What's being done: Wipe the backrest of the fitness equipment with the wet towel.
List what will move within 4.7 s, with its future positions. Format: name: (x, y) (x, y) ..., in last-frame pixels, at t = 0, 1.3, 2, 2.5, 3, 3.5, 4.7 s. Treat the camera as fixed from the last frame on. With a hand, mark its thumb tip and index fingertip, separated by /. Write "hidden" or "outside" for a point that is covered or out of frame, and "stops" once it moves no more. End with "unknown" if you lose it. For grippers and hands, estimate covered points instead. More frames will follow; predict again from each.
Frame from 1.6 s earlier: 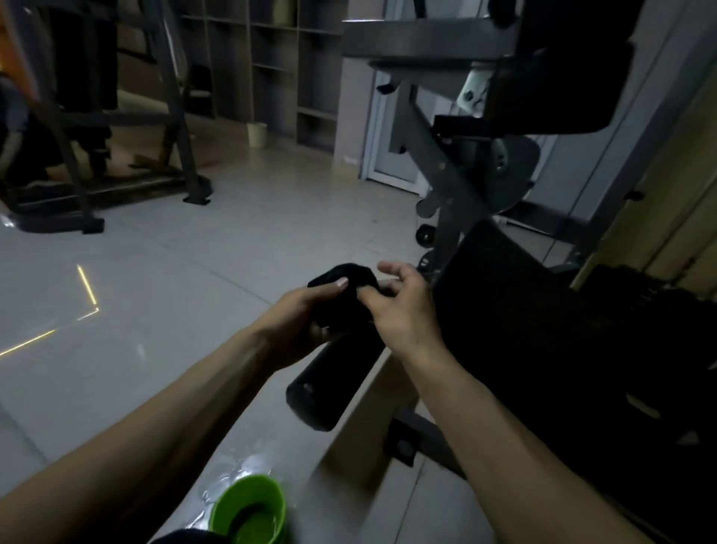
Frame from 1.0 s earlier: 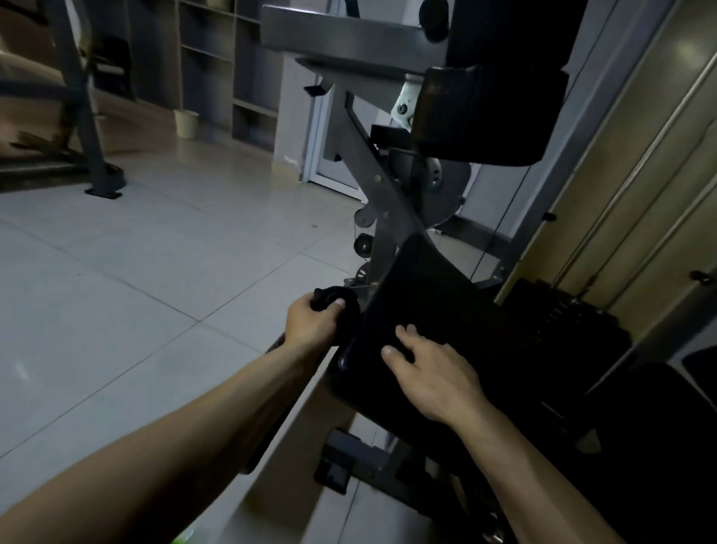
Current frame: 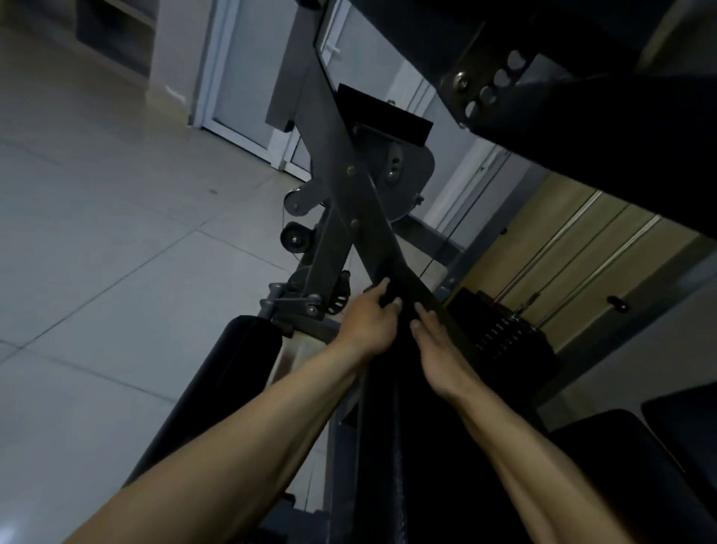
black towel: (391, 294) (407, 269) (408, 311) (395, 375) (397, 500) (410, 516) outside
left hand: (400, 299)/(388, 281) (406, 276)/(411, 271) (405, 321)/(410, 313) (394, 392)/(416, 368) (394, 532)/(422, 485) (405, 538)/(444, 517) outside
right hand: (414, 315)/(415, 298) (422, 328)/(418, 313) (420, 418)/(418, 372) (421, 421)/(421, 372) (422, 424)/(425, 395) outside/(446, 473) outside

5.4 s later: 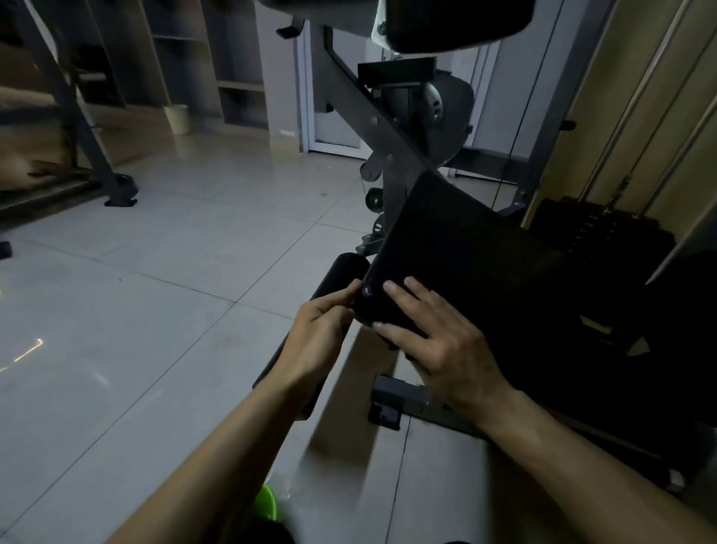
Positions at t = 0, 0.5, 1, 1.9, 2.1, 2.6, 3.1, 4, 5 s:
black towel: hidden hidden hidden hidden (592, 396) (706, 445) (697, 432) (628, 209) (449, 195)
left hand: (345, 317)/(362, 284) (356, 281)/(371, 278) (366, 287)/(366, 268) (527, 374)/(529, 346) (586, 393)/(594, 370) (586, 396)/(626, 369) (616, 400)/(612, 379) (552, 209)/(538, 209) (456, 218)/(414, 179)
right hand: (408, 334)/(380, 318) (410, 332)/(397, 329) (395, 326)/(385, 327) (652, 454)/(632, 430) (601, 436)/(583, 417) (692, 443)/(693, 418) (668, 406)/(685, 410) (620, 188)/(620, 210) (455, 197)/(443, 194)

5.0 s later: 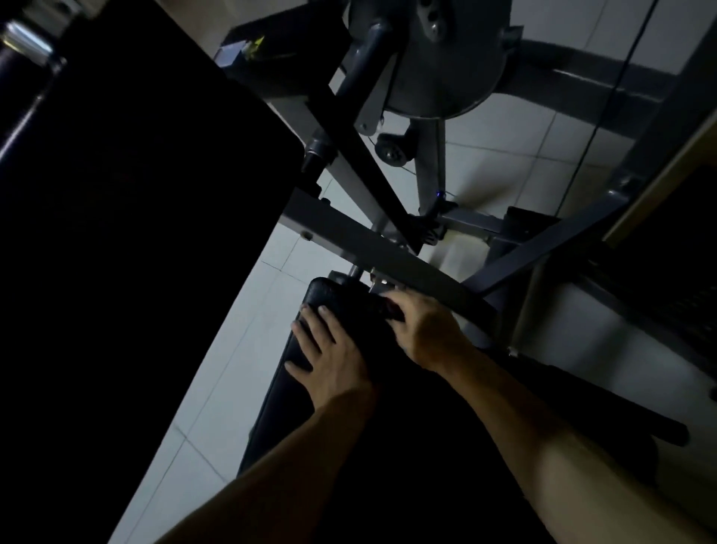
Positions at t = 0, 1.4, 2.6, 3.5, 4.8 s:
black towel: (387, 307) (624, 416) (315, 301) (449, 334) hidden
left hand: (382, 366)/(319, 308) (487, 429)/(461, 355) (341, 441)/(274, 394) (385, 458)/(312, 392) (450, 493)/(423, 404)
right hand: (391, 321)/(384, 296) (611, 439)/(598, 404) (349, 326)/(320, 294) (459, 375)/(456, 334) (527, 465)/(538, 430)

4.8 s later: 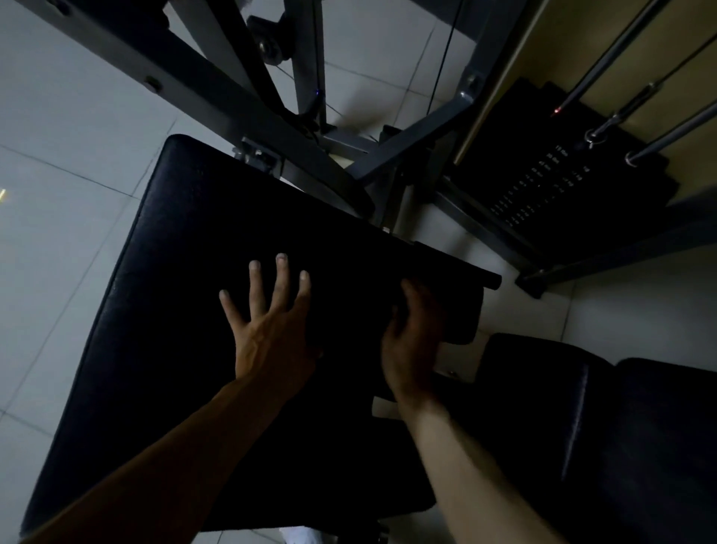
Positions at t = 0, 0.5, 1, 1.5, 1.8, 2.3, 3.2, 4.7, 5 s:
black towel: hidden hidden hidden (85, 372) (122, 262) hidden hidden hidden hidden
left hand: (331, 344)/(303, 266) (279, 365)/(247, 304) (215, 410)/(141, 347) (152, 452)/(89, 397) (151, 477)/(85, 424) (176, 522)/(146, 460) outside/(54, 532) outside/(220, 487) outside/(262, 486)
right hand: (394, 310)/(403, 280) (304, 326)/(300, 300) (228, 361)/(200, 326) (116, 388)/(93, 366) (157, 280)/(127, 250) (259, 301)/(251, 270) (141, 464)/(102, 450) (359, 444)/(358, 408) (354, 478)/(352, 444)

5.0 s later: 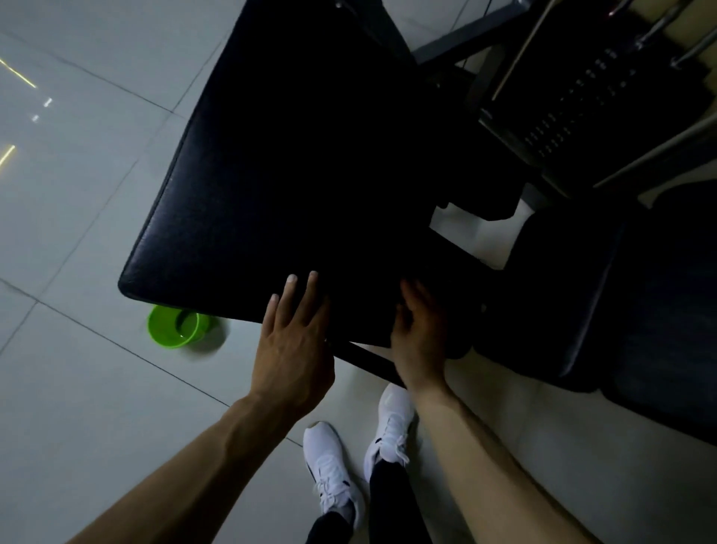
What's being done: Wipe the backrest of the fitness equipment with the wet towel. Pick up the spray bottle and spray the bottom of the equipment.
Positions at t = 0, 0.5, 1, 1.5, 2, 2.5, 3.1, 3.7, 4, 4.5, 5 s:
black towel: hidden hidden (165, 214) hidden hidden hidden (260, 427) (283, 450) (348, 428) (357, 411) (342, 410)
clear spray bottle with red and white nozzle: hidden hidden hidden hidden hidden hidden outside (305, 496) (366, 471) (386, 435) (365, 455)
left hand: (325, 347)/(326, 286) (277, 334)/(295, 282) outside/(103, 114) unknown
right hand: (402, 305)/(402, 275) (354, 331)/(363, 308) (133, 239)/(140, 180) unknown

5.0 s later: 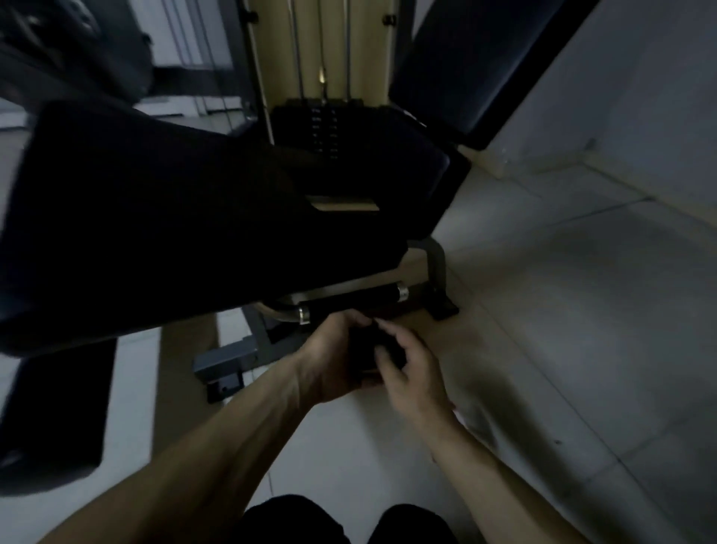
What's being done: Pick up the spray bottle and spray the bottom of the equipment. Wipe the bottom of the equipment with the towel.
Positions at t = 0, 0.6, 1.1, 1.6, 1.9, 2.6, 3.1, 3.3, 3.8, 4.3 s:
black towel: (370, 348) (346, 306) (302, 326) (352, 322) (392, 321) (351, 331) (418, 271) (382, 281) (324, 309) (409, 306)
left hand: (368, 325)/(393, 335) (287, 305)/(286, 316) (288, 307)/(288, 317) (287, 304)/(285, 315) (289, 303)/(284, 314) (289, 303)/(288, 318) (290, 304)/(287, 314) (288, 303)/(286, 310) (286, 305)/(286, 312) (293, 344)/(300, 310)
right hand: (379, 349)/(376, 317) (345, 318)/(339, 292) (302, 338)/(300, 303) (338, 324)/(347, 306) (387, 312)/(405, 304) (360, 317)/(349, 307) (414, 274)/(422, 257) (381, 278)/(377, 271) (337, 312)/(317, 297) (417, 307)/(416, 285)

